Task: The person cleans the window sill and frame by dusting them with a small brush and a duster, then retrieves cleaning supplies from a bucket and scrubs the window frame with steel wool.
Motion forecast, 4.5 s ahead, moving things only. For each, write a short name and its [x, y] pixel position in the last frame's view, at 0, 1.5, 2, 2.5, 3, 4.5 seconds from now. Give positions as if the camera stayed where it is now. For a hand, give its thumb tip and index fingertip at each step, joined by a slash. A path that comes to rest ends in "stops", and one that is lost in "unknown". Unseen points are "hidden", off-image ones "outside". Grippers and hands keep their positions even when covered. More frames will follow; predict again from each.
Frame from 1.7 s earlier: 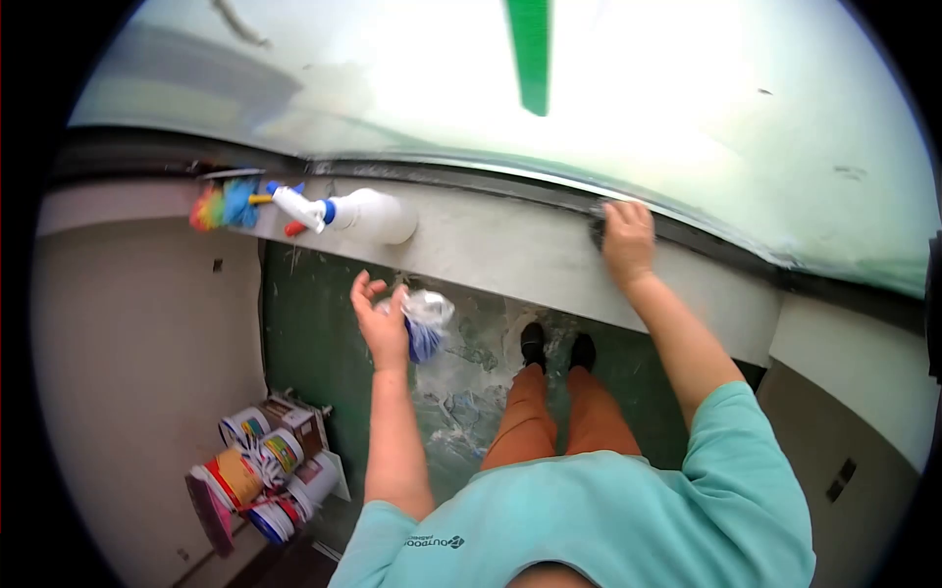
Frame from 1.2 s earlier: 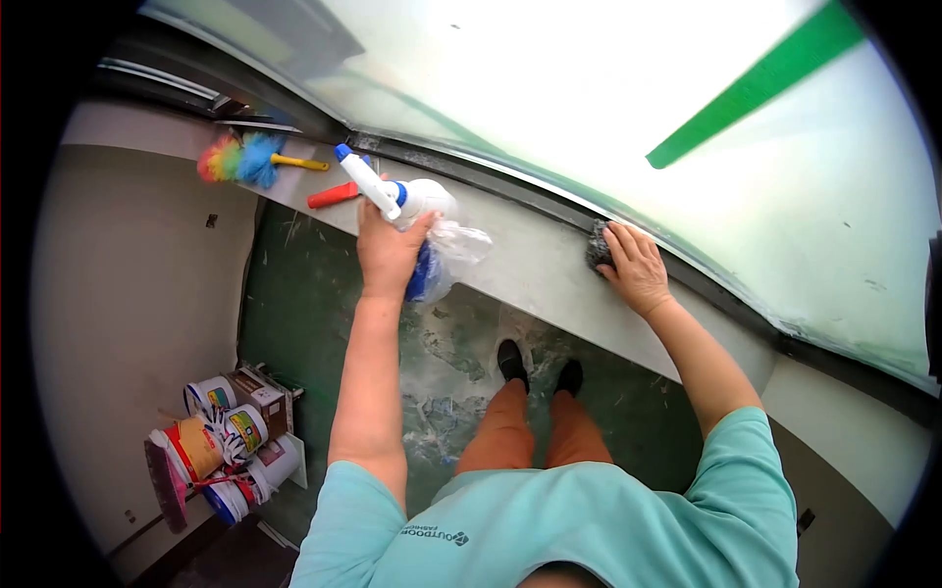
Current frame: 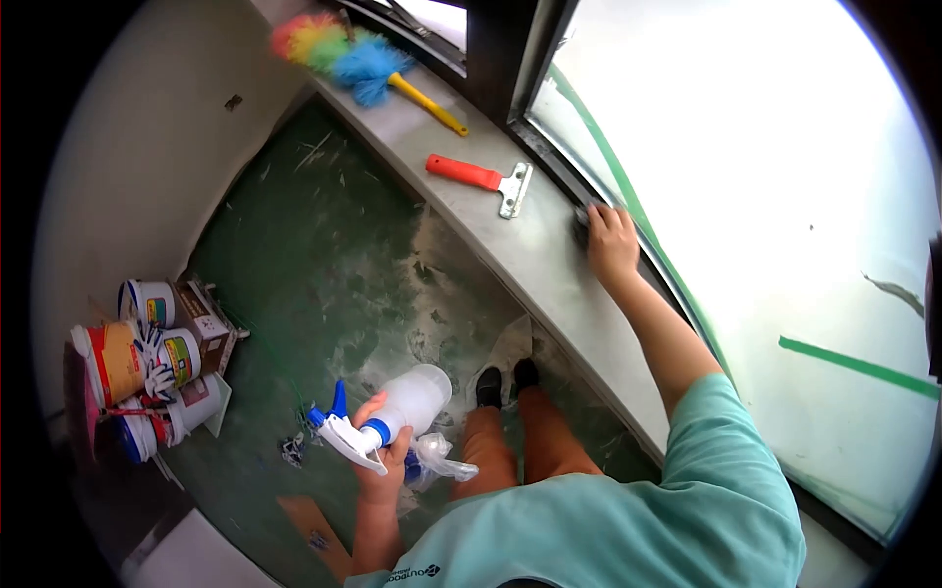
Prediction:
steel wool scrubber: [583, 223] [634, 286] [683, 352] [716, 416] [732, 449] [713, 447]
white spray bottle: [397, 413] [427, 423] [591, 320] [649, 302] [632, 291] [632, 291]
clear plastic bag with blue contents: [431, 462] [471, 481] [607, 402] [651, 364] [587, 410] [660, 479]
left hand: [410, 429]/[378, 400] [443, 448]/[414, 418] [630, 351]/[623, 312] [683, 321]/[680, 295] [617, 371]/[608, 349] [696, 457]/[687, 453]
right hand: [598, 229]/[593, 205] [651, 292]/[649, 273] [700, 363]/[701, 352] [729, 425]/[732, 416] [742, 456]/[747, 449] [750, 461]/[748, 463]

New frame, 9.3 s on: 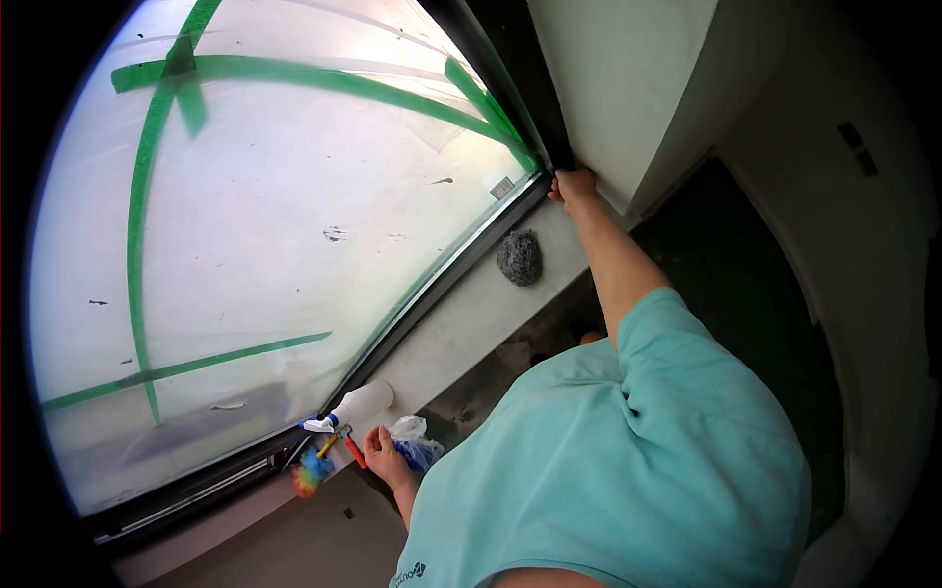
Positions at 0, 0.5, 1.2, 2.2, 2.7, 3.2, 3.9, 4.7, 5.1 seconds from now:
right hand: [554, 172]/[554, 177] [571, 193]/[570, 193] [557, 176]/[559, 178] stops

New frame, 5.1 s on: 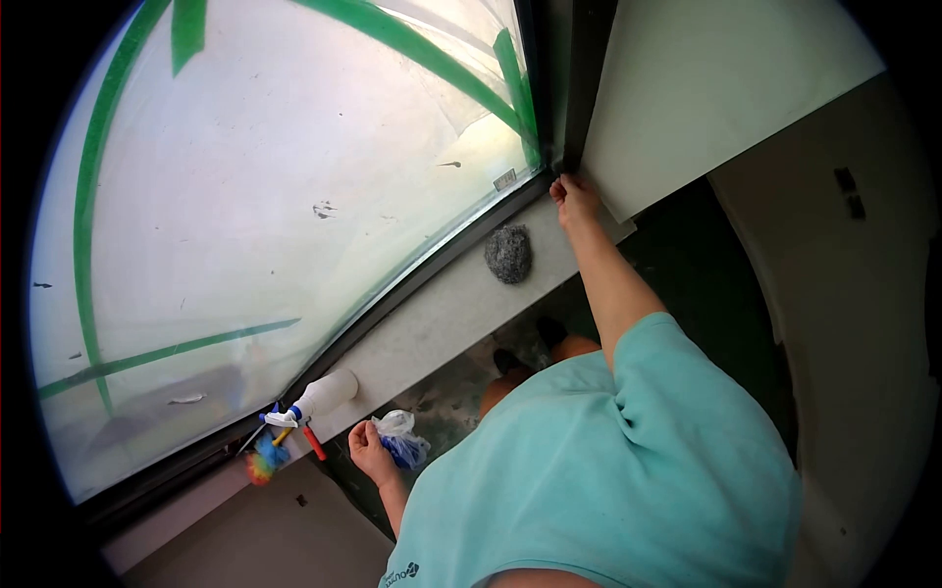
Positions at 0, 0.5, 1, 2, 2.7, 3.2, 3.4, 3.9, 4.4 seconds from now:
right hand: [563, 174]/[566, 175] [563, 171]/[566, 173] [562, 171]/[564, 173] [560, 167]/[562, 169] [566, 158]/[568, 162] [565, 154]/[567, 158] [566, 153]/[566, 160] [566, 150]/[566, 155] [572, 144]/[568, 146]

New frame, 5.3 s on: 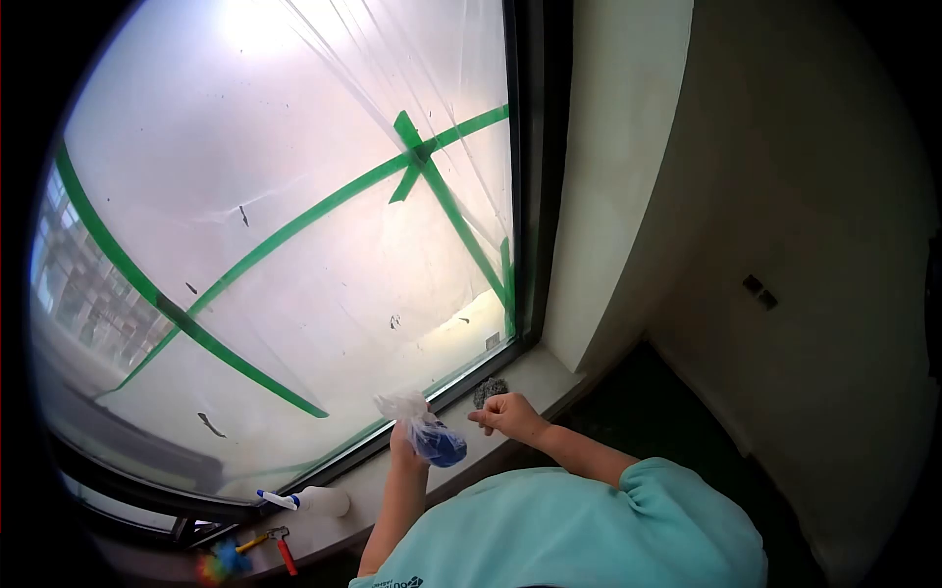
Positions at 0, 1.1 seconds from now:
clear plastic bag with blue contents: [427, 432] [368, 496]
left hand: [405, 405]/[416, 398] [345, 486]/[358, 479]

